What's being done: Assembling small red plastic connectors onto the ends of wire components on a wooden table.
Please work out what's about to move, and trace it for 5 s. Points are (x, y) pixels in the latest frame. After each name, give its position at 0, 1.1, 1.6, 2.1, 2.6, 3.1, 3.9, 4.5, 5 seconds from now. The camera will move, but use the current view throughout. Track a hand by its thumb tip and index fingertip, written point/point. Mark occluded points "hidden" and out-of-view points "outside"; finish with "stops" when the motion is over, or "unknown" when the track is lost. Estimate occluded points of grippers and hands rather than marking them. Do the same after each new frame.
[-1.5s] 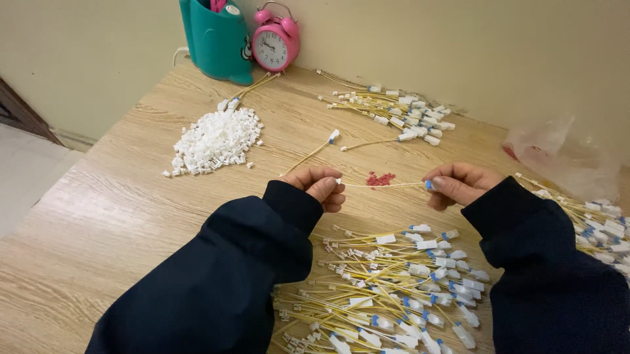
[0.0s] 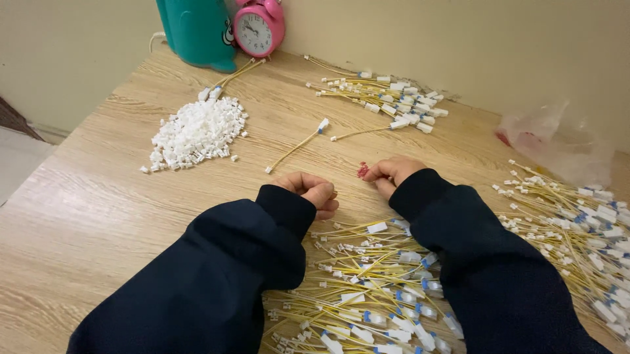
left hand: (334, 188)/(330, 188) (340, 190)/(333, 191) (341, 191)/(334, 191) (338, 192)/(336, 184) (346, 197)/(346, 190) (346, 197)/(343, 194) (341, 190)/(343, 192) stops
right hand: (377, 180)/(368, 177) (371, 182)/(369, 177) (361, 180)/(368, 178) (366, 171)/(368, 173) (354, 188)/(354, 197) (350, 194)/(351, 201) (350, 196)/(348, 185) (343, 196)/(337, 191) (350, 194)/(343, 197)

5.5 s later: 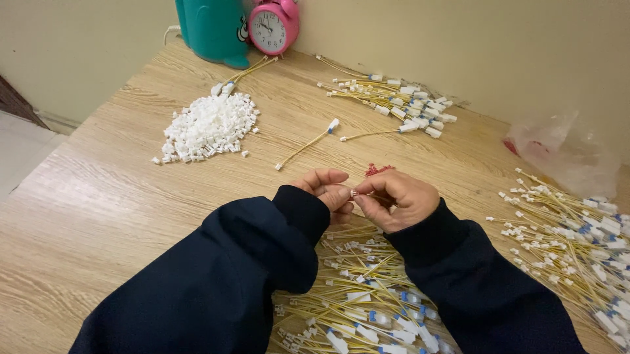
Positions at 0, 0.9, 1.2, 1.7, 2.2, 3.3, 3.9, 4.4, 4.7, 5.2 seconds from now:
yellow wire with white and blue plug: (366, 216) (366, 216) (366, 216) (365, 216) (368, 217) (390, 202) (390, 202) (386, 205) (390, 205) (384, 205)
right hand: (360, 195)/(360, 191) (357, 197)/(354, 194) (359, 197)/(351, 194) (361, 196)/(352, 201) (362, 192)/(358, 204) (364, 198)/(361, 195) (365, 197)/(364, 194) (364, 200)/(362, 198) (363, 199)/(359, 198) (363, 201)/(354, 202)

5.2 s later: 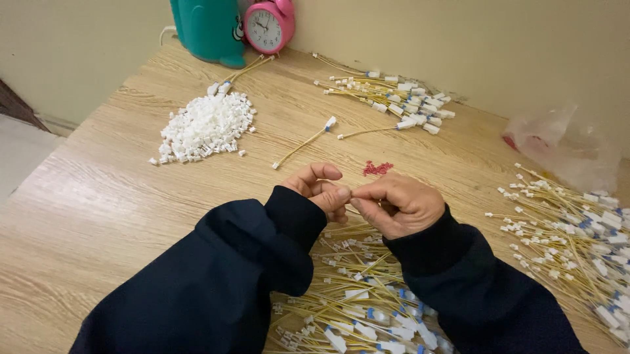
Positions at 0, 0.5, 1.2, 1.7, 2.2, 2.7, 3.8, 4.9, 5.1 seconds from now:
yellow wire with white and blue plug: (304, 144) (304, 144) (304, 144) (304, 144) (304, 144) (304, 144) (303, 134) (410, 166) (410, 166)
left hand: (348, 194)/(338, 179) (347, 194)/(341, 175) (350, 195)/(348, 169) (353, 198)/(349, 168) (357, 200)/(354, 169) (352, 203)/(353, 173) (274, 149)/(266, 148) (335, 174)/(350, 177) (339, 176)/(348, 177)
right hand: (360, 199)/(351, 199) (362, 199)/(361, 190) (361, 205)/(362, 198) (360, 201)/(360, 194) (361, 204)/(362, 195) (370, 209)/(366, 203) (412, 183)/(408, 180) (426, 154)/(417, 156) (425, 155)/(419, 156)

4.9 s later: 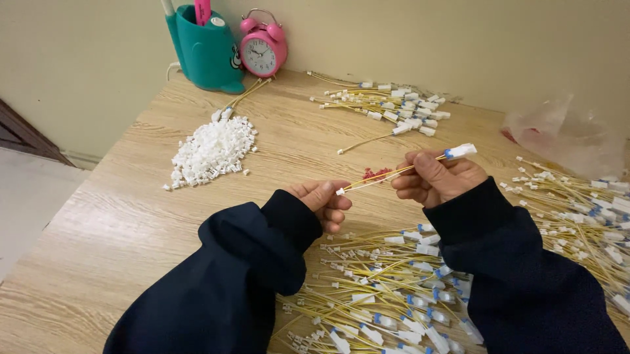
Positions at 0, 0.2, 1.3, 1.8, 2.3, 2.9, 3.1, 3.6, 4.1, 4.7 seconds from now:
yellow wire with white and blue plug: (402, 170) (401, 170) (378, 211) (377, 218) (370, 227) (367, 226) (368, 225) stops
left hand: (333, 184)/(347, 186) (336, 185)/(346, 185) (347, 211)/(347, 202) (345, 211)/(347, 204) (351, 208)/(353, 204) (352, 206)/(353, 210) (353, 206)/(354, 211) (346, 197)/(347, 201) (344, 196)/(347, 200) (348, 200)/(349, 203)
right hand: (416, 158)/(408, 161) (415, 159)/(409, 160) (386, 182)/(386, 176) (377, 182)/(380, 179) (352, 201)/(358, 196) (352, 213)/(355, 205) (354, 212)/(357, 198) (348, 203)/(347, 198) (354, 204)/(347, 200) (352, 206)/(343, 198)

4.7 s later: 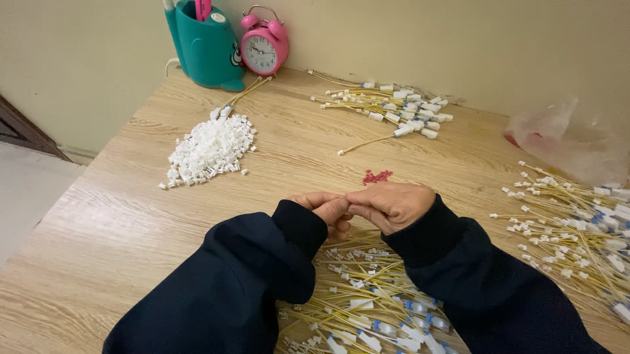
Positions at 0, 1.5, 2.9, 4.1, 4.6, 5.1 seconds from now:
yellow wire with white and blue plug: (364, 226) (367, 226) (378, 207) (377, 208) (378, 213) (382, 208)
left hand: (348, 202)/(350, 205) (353, 212)/(350, 202) (343, 199)/(343, 193) (343, 199)/(340, 181) stops

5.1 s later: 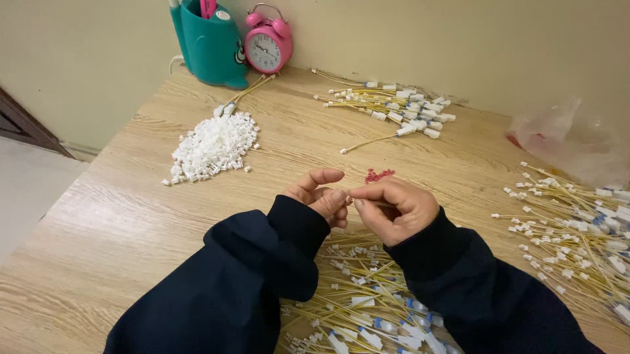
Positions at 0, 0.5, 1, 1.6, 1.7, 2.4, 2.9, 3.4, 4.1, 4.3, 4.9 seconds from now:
yellow wire with white and blue plug: (384, 206) (386, 214) (382, 206) (371, 218) (385, 220) hidden hidden hidden hidden hidden hidden
yellow wire with white and blue plug: (380, 138) (380, 138) (380, 138) (380, 138) (380, 138) (381, 123) (385, 172) (389, 187) (378, 206) (377, 220) (371, 224)
left hand: (344, 194)/(341, 178) (352, 201)/(350, 185) (345, 196)/(344, 174) (352, 212)/(349, 183) (349, 211)/(348, 189) (364, 240)/(364, 230) (333, 178)/(318, 148) (328, 174)/(343, 178) (342, 206)/(341, 196) stops
right hand: (357, 200)/(353, 192) (360, 205)/(359, 196) (357, 204)/(356, 198) (376, 222)/(374, 216) (390, 211)/(387, 208) (402, 141)/(404, 135) (418, 178)/(425, 166) (433, 194)/(438, 179) (413, 212)/(411, 200) (388, 185)/(377, 185) (368, 184)/(367, 182)

